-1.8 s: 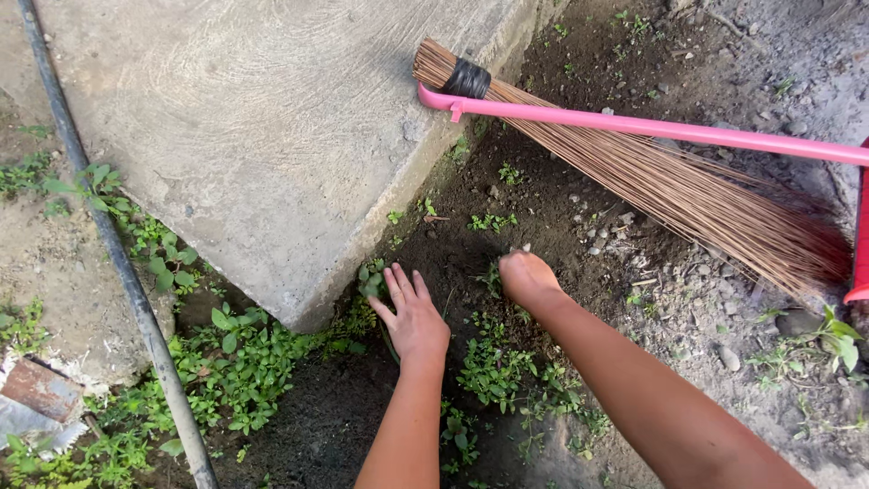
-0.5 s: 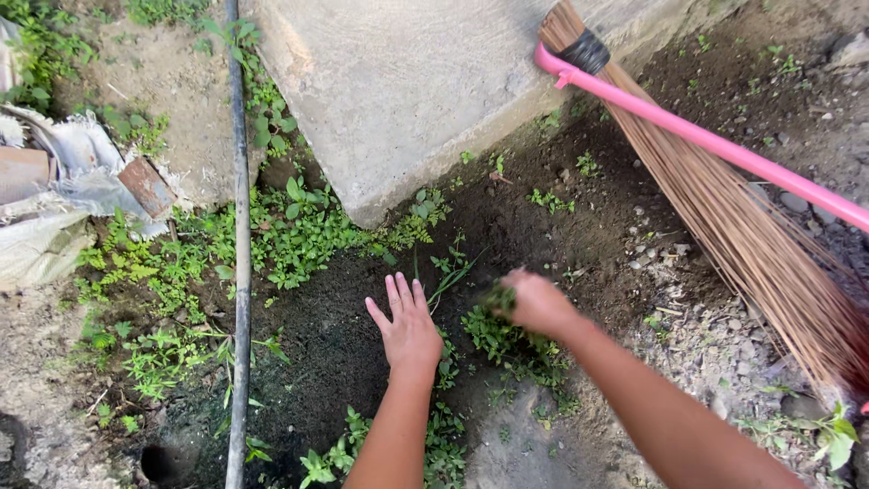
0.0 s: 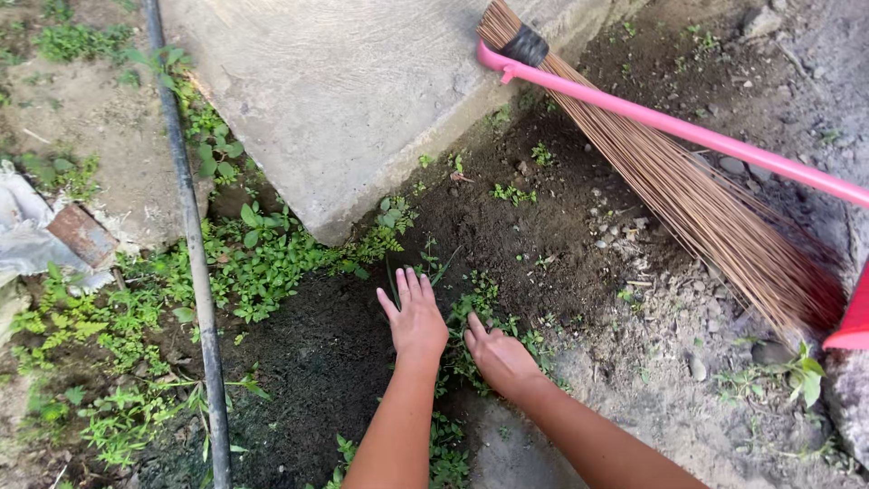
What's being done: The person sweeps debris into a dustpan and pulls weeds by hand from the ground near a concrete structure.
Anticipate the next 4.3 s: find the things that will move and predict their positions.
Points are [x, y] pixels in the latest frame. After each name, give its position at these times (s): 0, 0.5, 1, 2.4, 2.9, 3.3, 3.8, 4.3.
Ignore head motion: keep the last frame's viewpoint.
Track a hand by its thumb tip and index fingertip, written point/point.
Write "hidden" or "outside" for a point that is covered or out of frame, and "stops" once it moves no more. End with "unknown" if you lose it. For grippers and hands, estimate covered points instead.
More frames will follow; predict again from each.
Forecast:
bunch of green weeds: [486, 340] [472, 348] [505, 354] [541, 336] [542, 319] [510, 330] [458, 394] [477, 352]
left hand: [429, 311]/[418, 273] [434, 308]/[428, 270] [443, 313]/[440, 273] [451, 317]/[445, 274] [446, 316]/[441, 271] [440, 316]/[434, 275] [437, 307]/[431, 268] [433, 310]/[424, 270]
right hand: [491, 352]/[482, 335] [484, 350]/[488, 346] [509, 363]/[511, 349] [541, 349]/[558, 334] [533, 331]/[545, 317] [522, 332]/[519, 318] [479, 397]/[458, 380] [494, 347]/[480, 317]

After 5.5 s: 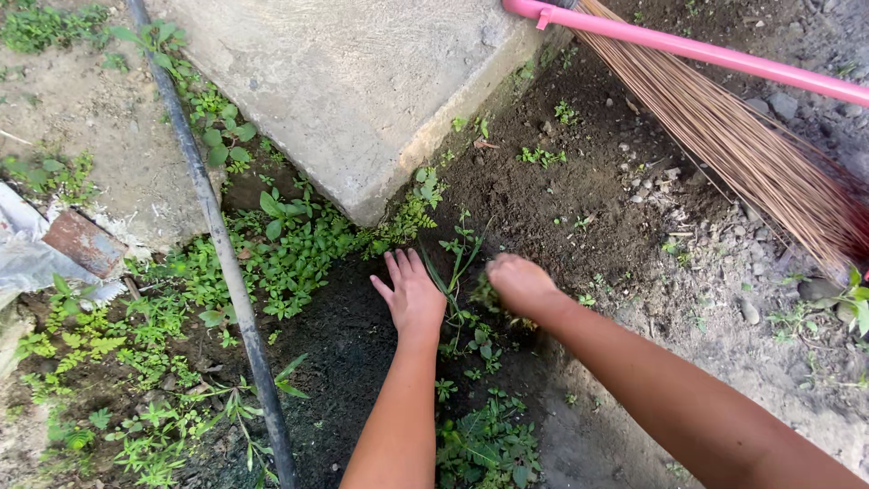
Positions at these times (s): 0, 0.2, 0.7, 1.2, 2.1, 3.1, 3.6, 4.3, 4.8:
bunch of green weeds: [492, 295] [471, 282] [487, 301] [464, 333] [492, 337] [497, 349] [458, 348] [447, 375] [547, 299]
left hand: [424, 282]/[406, 249] [421, 291]/[405, 254] [404, 300]/[387, 263] [403, 295]/[384, 263] [423, 296]/[404, 259] [436, 296]/[411, 264] [426, 298]/[401, 268] [419, 311]/[394, 275] [474, 289]/[452, 254]
right hand: [508, 277]/[500, 273] [481, 264]/[468, 245] [497, 292]/[503, 296] [462, 331]/[461, 324] [507, 356]/[474, 331] [518, 349]/[483, 340] [471, 373]/[442, 355] [453, 394]/[440, 393] [552, 310]/[538, 284]

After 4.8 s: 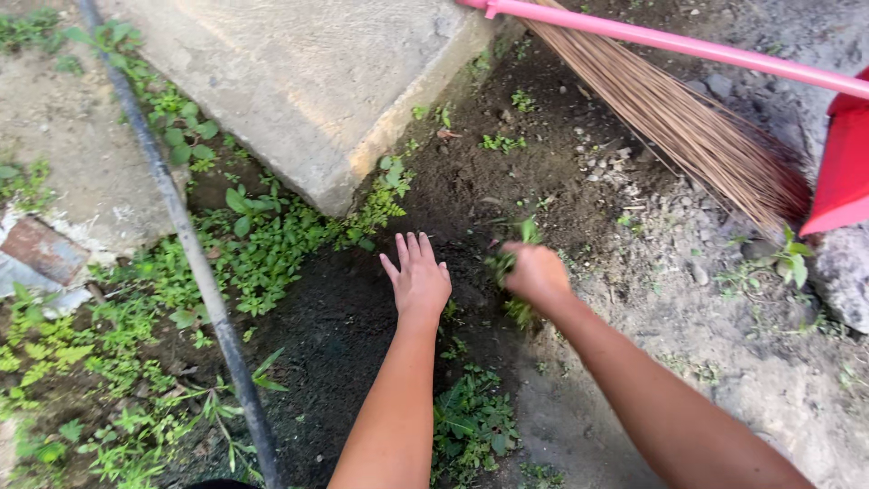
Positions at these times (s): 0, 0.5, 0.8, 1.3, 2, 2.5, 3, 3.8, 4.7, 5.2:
bunch of green weeds: [512, 269] [559, 264] [576, 247] [573, 278] [590, 290] [593, 275] [575, 280] [707, 295] [704, 265] [714, 279]
left hand: [442, 266]/[419, 234] [478, 257]/[462, 223] [485, 255]/[467, 222] [510, 259]/[499, 222] [485, 256]/[466, 222] [482, 256]/[462, 223] [528, 249]/[511, 217] [682, 275]/[681, 236] [665, 269]/[664, 229] [639, 256]/[634, 218]
right hand: [516, 279]/[503, 256] [571, 278]/[550, 256] [586, 267]/[574, 248] [590, 306]/[559, 287] [619, 310]/[575, 289] [581, 288]/[571, 275] [574, 302]/[568, 277] [722, 291]/[724, 285] [722, 259]/[730, 255] [726, 260]/[726, 258]

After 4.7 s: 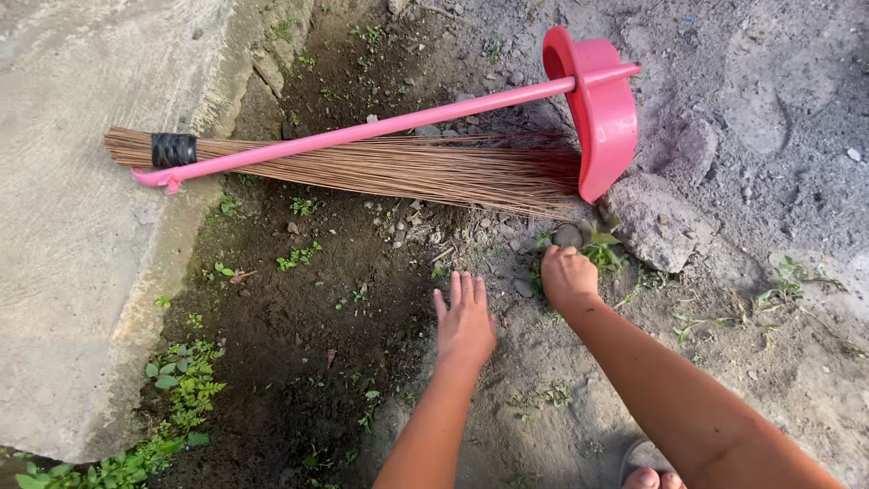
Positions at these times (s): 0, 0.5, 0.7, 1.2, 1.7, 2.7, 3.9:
bunch of green weeds: [546, 278] [560, 288] [563, 287] [499, 265] outside hidden hidden
left hand: [491, 315]/[476, 275] [461, 314]/[444, 278] [447, 314]/[430, 277] [400, 287]/[378, 229] outside unknown
right hand: [557, 267]/[562, 259] [560, 267]/[563, 262] [563, 263]/[566, 257] [487, 244]/[512, 254] outside unknown

